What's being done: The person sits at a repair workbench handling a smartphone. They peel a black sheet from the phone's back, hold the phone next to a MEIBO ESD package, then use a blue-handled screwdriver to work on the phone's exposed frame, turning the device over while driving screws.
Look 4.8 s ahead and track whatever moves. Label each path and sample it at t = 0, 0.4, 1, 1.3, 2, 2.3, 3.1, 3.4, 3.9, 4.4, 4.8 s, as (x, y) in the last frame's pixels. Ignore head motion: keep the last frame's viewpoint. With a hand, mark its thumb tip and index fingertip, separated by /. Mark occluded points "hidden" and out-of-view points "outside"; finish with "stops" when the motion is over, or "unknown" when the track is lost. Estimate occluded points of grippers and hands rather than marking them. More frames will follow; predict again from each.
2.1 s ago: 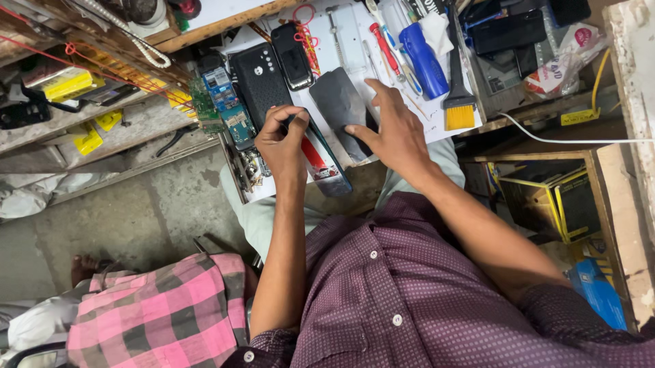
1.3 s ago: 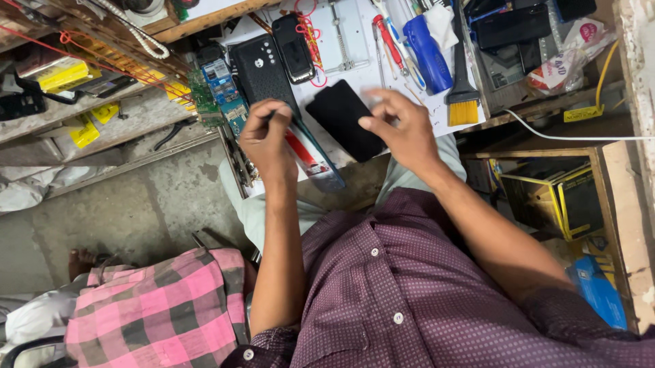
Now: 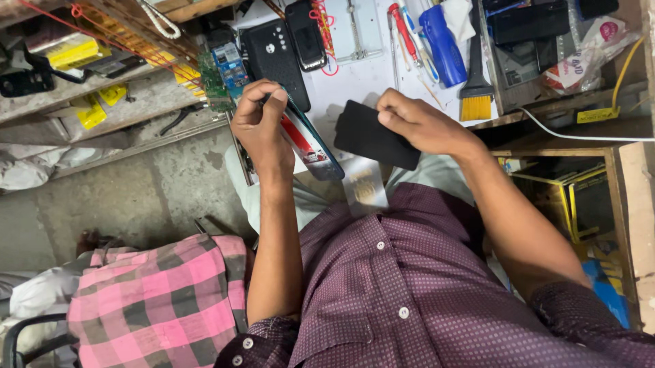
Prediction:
smartphone with red-striped back: (304, 138) (309, 138) (324, 135) (340, 142) (356, 160) (363, 174) (368, 178) (375, 180) (379, 190) stops
thin black sheet with tab: (378, 136) (394, 145) (408, 133) (411, 98) (415, 96) (404, 110) (413, 117) (419, 133) (432, 143) (439, 165) (434, 178)
left hand: (281, 95)/(276, 91) (287, 94)/(282, 88) (307, 92)/(304, 86) (326, 100)/(326, 95) (349, 114)/(350, 108) (362, 131)/(360, 126) (378, 138)/(371, 134) (385, 138)/(377, 135) (392, 153)/(391, 146) stops
right hand: (383, 117)/(385, 116) (403, 152)/(396, 138) (413, 136)/(404, 119) (405, 128)/(401, 110) (386, 143)/(387, 135) (384, 162)/(386, 156) (389, 174)/(392, 173) (398, 177)/(400, 173) (405, 196)/(410, 197) (407, 211)/(419, 215) (410, 225)/(405, 202)

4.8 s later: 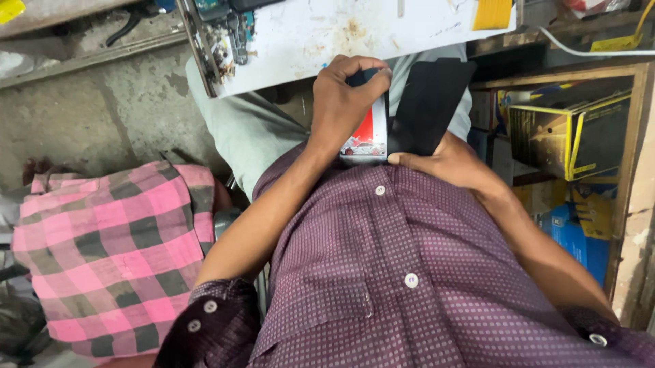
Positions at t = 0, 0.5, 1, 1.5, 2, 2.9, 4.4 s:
smartphone with red-striped back: (366, 121) (351, 108) (333, 5) outside outside outside outside
thin black sheet with tab: (427, 110) (484, 94) outside outside (428, 1) (424, 2) outside
left hand: (382, 79)/(381, 69) (349, 55)/(349, 50) outside outside outside outside outside
right hand: (395, 162)/(392, 138) (427, 137)/(421, 137) (390, 31)/(381, 27) (379, 23)/(379, 11) (376, 22)/(373, 13) (371, 20)/(371, 11) (387, 33)/(395, 37)

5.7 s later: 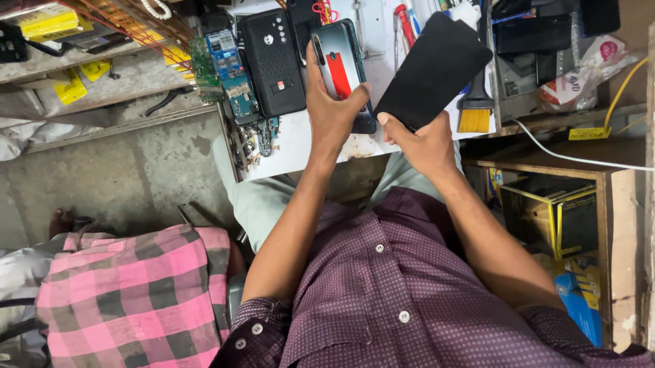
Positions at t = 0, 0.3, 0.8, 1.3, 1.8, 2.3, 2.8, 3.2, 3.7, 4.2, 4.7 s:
smartphone with red-striped back: (344, 77) (346, 80) (358, 83) (333, 60) (323, 70) (332, 79) (333, 79) (334, 80) (337, 83) (333, 75) (335, 78)
thin black sheet with tab: (433, 74) (417, 70) (422, 85) (387, 138) (446, 91) (421, 79) (411, 73) (416, 68) (396, 69) (387, 99) (394, 97)
left hand: (363, 85)/(312, 35) (366, 89)/(316, 39) (375, 98)/(327, 33) (357, 67)/(287, 20) (343, 74)/(276, 35) (354, 82)/(289, 43) (355, 84)/(290, 44) (356, 84)/(292, 45) (359, 90)/(298, 45) (356, 85)/(294, 48) (358, 82)/(292, 49)
right hand: (383, 118)/(386, 125) (381, 122)/(388, 128) (384, 131)/(393, 137) (371, 170)/(374, 158) (400, 140)/(400, 142) (383, 120)/(385, 124) (381, 120)/(383, 123) (381, 117)/(382, 118) (377, 124)/(379, 130) (370, 143)/(373, 149) (375, 129)/(376, 130)

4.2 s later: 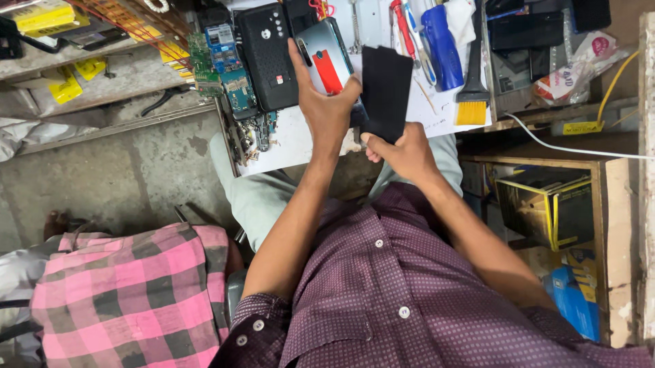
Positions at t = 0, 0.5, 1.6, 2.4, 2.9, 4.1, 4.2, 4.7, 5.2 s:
smartphone with red-striped back: (331, 72) (332, 74) (329, 71) (354, 77) (349, 85) (341, 81) stops
thin black sheet with tab: (384, 95) (391, 93) (394, 96) (415, 54) (405, 42) (401, 74) (435, 79) (442, 64) (440, 82)
left hand: (353, 81)/(292, 44) (355, 78)/(289, 45) (350, 70)/(283, 50) (360, 108)/(318, 54) (362, 119)/(380, 63) (353, 111)/(373, 78) stops
right hand: (367, 139)/(370, 145) (373, 125)/(373, 126) (365, 125)/(366, 127) (400, 90)/(404, 77) (394, 84)/(394, 53) (391, 102)/(394, 101) (399, 100)/(399, 101) (394, 98)/(395, 94) (388, 104)/(394, 107)

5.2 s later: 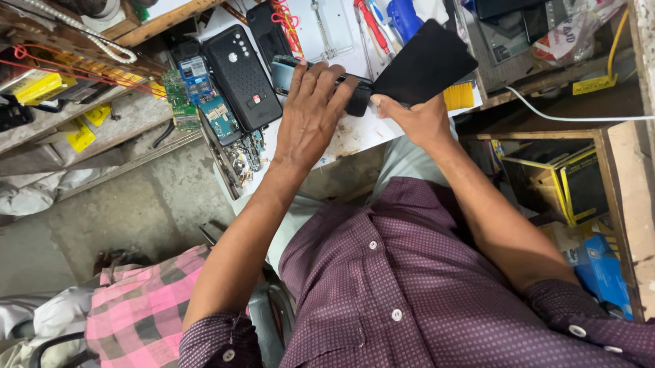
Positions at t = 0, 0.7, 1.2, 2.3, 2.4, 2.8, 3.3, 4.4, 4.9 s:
thin black sheet with tab: (425, 66) (407, 78) (414, 82) (418, 83) (396, 88) (393, 105) (407, 92) (382, 91) (377, 77)
left hand: (340, 109)/(352, 77) (343, 114)/(354, 83) (344, 109)/(352, 84) (339, 107)/(349, 92) (339, 108)/(348, 93) (340, 105)/(346, 94) (344, 102)/(344, 93) (346, 105)/(345, 86) (345, 112)/(350, 79)
right hand: (375, 99)/(382, 101) (373, 112)/(383, 101) (376, 111)/(383, 113) (378, 112)/(382, 110) (375, 116)/(380, 109) (373, 121)/(380, 109) (378, 120)/(387, 109) (370, 124)/(381, 113) (371, 118)/(384, 115)

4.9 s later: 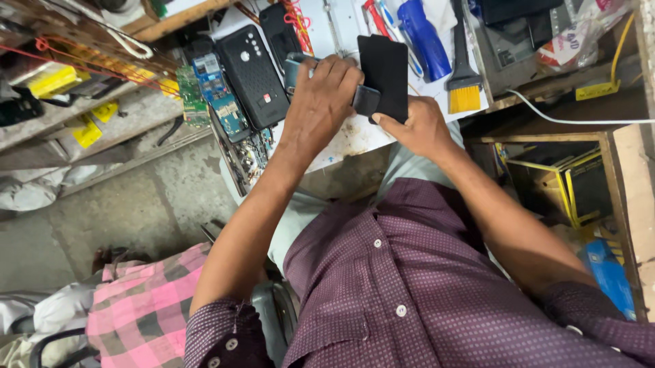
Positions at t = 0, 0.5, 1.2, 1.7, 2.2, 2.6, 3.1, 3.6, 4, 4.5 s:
smartphone with red-striped back: (332, 85) (350, 47) (383, 173) (388, 177) (393, 182) (389, 187) (387, 188) (384, 190) (383, 189) (380, 182)
thin black sheet with tab: (384, 79) (373, 10) (356, 116) (396, 82) (402, 96) (409, 106) (414, 111) (414, 119) (417, 122) (406, 108)
left hand: (351, 112)/(358, 80) (356, 63)/(338, 37) (375, 157)/(366, 151) (371, 162)/(371, 145) (365, 153)/(416, 167) (363, 159)/(410, 175) (361, 160)/(408, 176) (357, 163)/(404, 176) (357, 161)/(404, 176) (353, 152)/(401, 168)
right hand: (377, 119)/(389, 116) (384, 49)/(397, 40) (390, 117)/(390, 116) (420, 129)/(418, 119) (430, 139)/(427, 127) (429, 151)/(431, 148) (427, 161)/(430, 160) (423, 169)/(426, 169) (422, 175)/(425, 175) (417, 150)/(413, 143)

